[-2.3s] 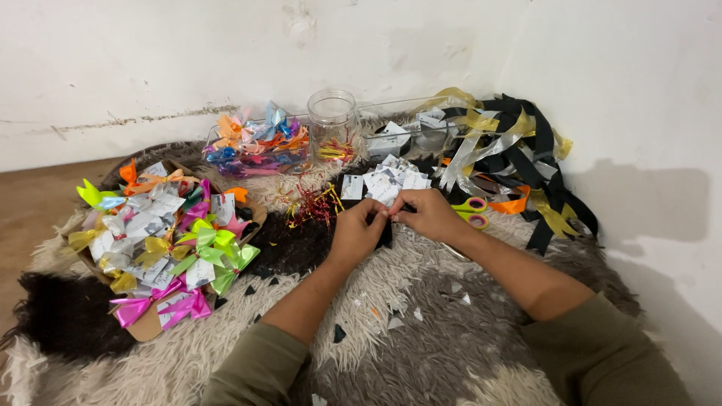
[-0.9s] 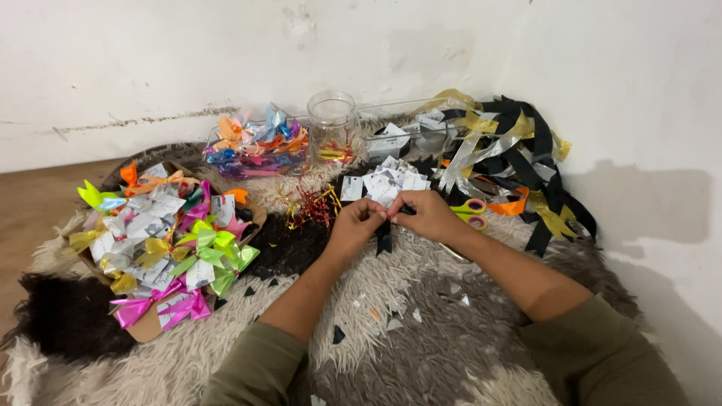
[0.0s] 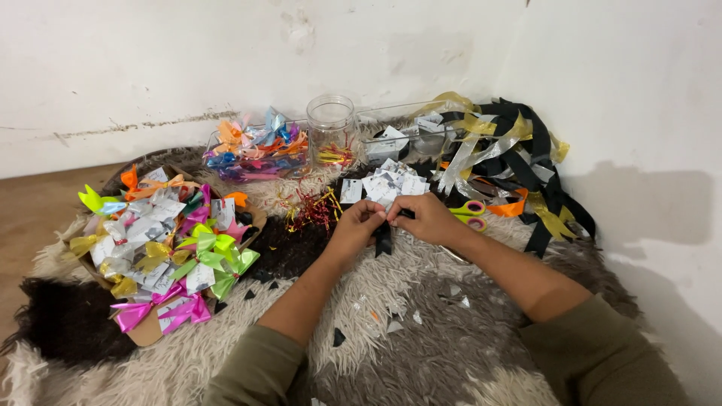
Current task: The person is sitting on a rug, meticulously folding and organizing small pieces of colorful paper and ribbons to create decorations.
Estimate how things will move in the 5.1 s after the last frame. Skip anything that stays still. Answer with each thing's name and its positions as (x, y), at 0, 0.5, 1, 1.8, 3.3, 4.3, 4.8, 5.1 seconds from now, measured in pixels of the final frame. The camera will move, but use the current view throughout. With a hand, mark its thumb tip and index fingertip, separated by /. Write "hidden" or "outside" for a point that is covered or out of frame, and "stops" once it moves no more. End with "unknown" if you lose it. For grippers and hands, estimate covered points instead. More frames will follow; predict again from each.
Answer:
left hand: (384, 215)/(384, 214) (387, 223)/(387, 218) (387, 220)/(388, 218) (385, 219)/(386, 218) (385, 216)/(385, 213) (390, 222)/(390, 217) (390, 226)/(393, 221) (391, 229)/(386, 210)

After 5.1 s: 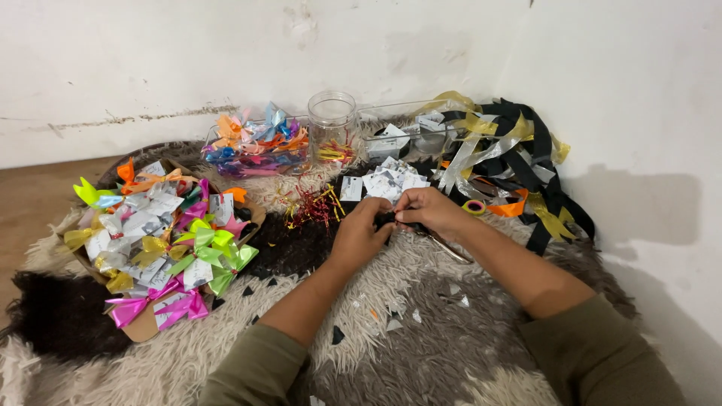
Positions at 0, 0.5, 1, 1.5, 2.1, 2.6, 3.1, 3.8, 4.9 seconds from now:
left hand: (391, 228)/(387, 208) (395, 223)/(390, 211) (385, 220)/(384, 213) (391, 222)/(389, 201) (391, 221)/(391, 212) (389, 223)/(390, 209) (389, 215)/(383, 198) (388, 215)/(387, 208) (383, 215)/(382, 213)
right hand: (396, 217)/(397, 212) (393, 220)/(391, 213) (392, 217)/(386, 210) (393, 212)/(392, 203) (394, 217)/(394, 198) (391, 211)/(392, 203) (389, 213)/(389, 201) (389, 220)/(388, 211) (391, 213)/(390, 209)

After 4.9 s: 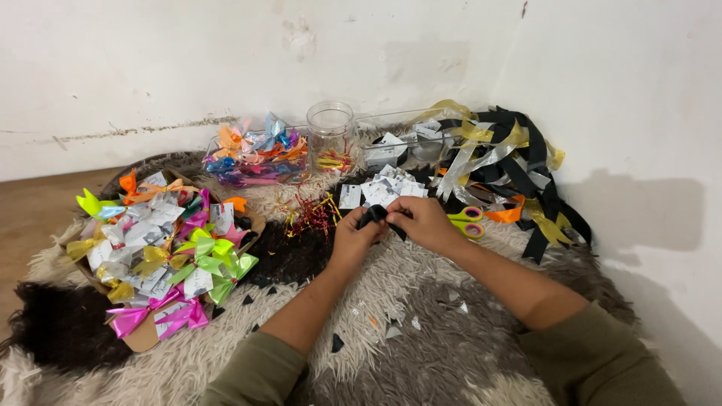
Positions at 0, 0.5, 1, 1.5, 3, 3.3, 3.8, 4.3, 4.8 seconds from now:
black ribbon bow: (380, 218) (380, 221) (378, 217) (381, 211) (398, 188) (398, 188) (396, 187) (385, 200) (381, 208)
left hand: (381, 221)/(380, 220) (381, 220)/(386, 225) (384, 224)/(383, 223) (387, 227)/(387, 225) (379, 220)/(372, 190) (380, 215)/(380, 197) (389, 223)/(387, 207) stops
right hand: (389, 220)/(388, 216) (386, 221)/(384, 221) (388, 219)/(386, 218) (392, 216)/(390, 214) (406, 194)/(405, 194) (405, 195)/(405, 194) (407, 192)/(406, 191) (397, 202)/(399, 197) (395, 207)/(395, 200)

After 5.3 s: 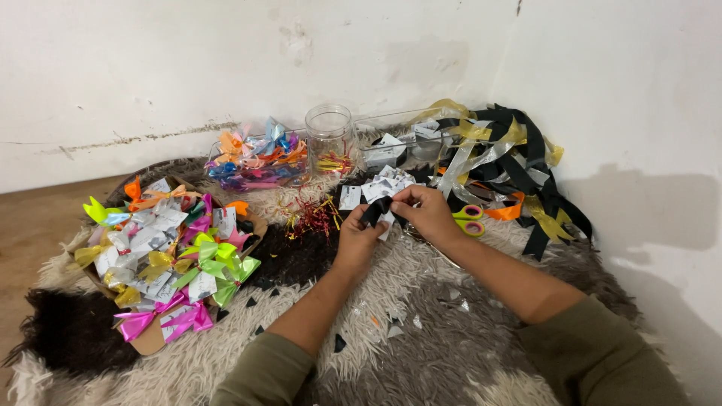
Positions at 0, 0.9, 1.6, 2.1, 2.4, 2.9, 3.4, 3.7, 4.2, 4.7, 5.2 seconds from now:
black ribbon bow: (379, 209) (373, 210) (363, 212) (367, 208) (366, 205) (368, 202) (372, 205) (374, 205) (375, 210) stops
white paper tag: (384, 224) (380, 225) (374, 225) (371, 224) (365, 220) (368, 216) (373, 218) (377, 220) (376, 228) (383, 231) (381, 233)
left hand: (387, 223)/(381, 215) (392, 219)/(388, 207) (376, 212)/(369, 209) (369, 210)/(364, 206) (374, 209)/(367, 201) (393, 223)/(376, 207) (391, 229)/(384, 218) (390, 228)/(387, 221) (384, 219)/(387, 212) stops
right hand: (391, 208)/(392, 200) (389, 210)/(390, 206) (383, 217)/(379, 211) (395, 201)/(393, 196) (386, 221)/(385, 208) (392, 212)/(386, 204) (394, 204)/(388, 203) (395, 209)/(391, 206) (393, 214)/(388, 205) (396, 211)/(384, 195) (386, 210)/(378, 199)

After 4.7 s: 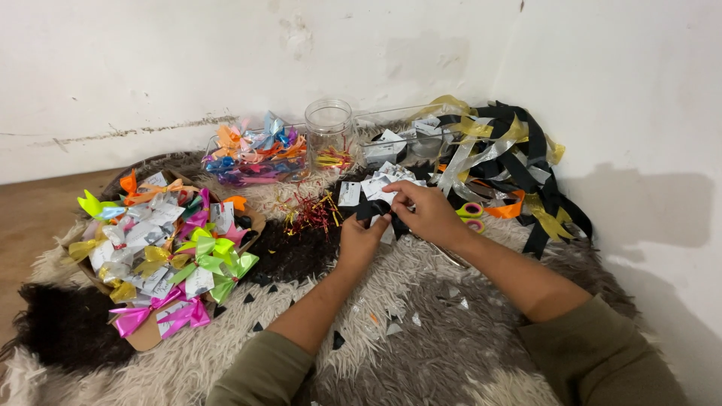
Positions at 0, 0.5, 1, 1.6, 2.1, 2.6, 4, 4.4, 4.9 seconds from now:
black ribbon bow: (378, 211) (372, 212) (378, 213) (348, 191) (343, 193) (259, 160) (153, 216) stops
white paper tag: (384, 229) (382, 231) (386, 233) (355, 205) (348, 207) (260, 172) (163, 221) stops
left hand: (390, 219)/(387, 210) (389, 219)/(387, 205) (392, 222)/(390, 209) (353, 202)/(350, 195) (350, 199)/(341, 189) (269, 177)/(252, 162) (272, 183)/(270, 163) (405, 257)/(406, 252) (394, 225)/(377, 184)
right hand: (397, 209)/(386, 193) (388, 207)/(380, 196) (399, 215)/(390, 186) (375, 251)/(370, 249) (373, 287)/(369, 285) (373, 286)/(370, 284) (373, 285)/(372, 283) (430, 201)/(426, 200) (425, 209)/(417, 212)

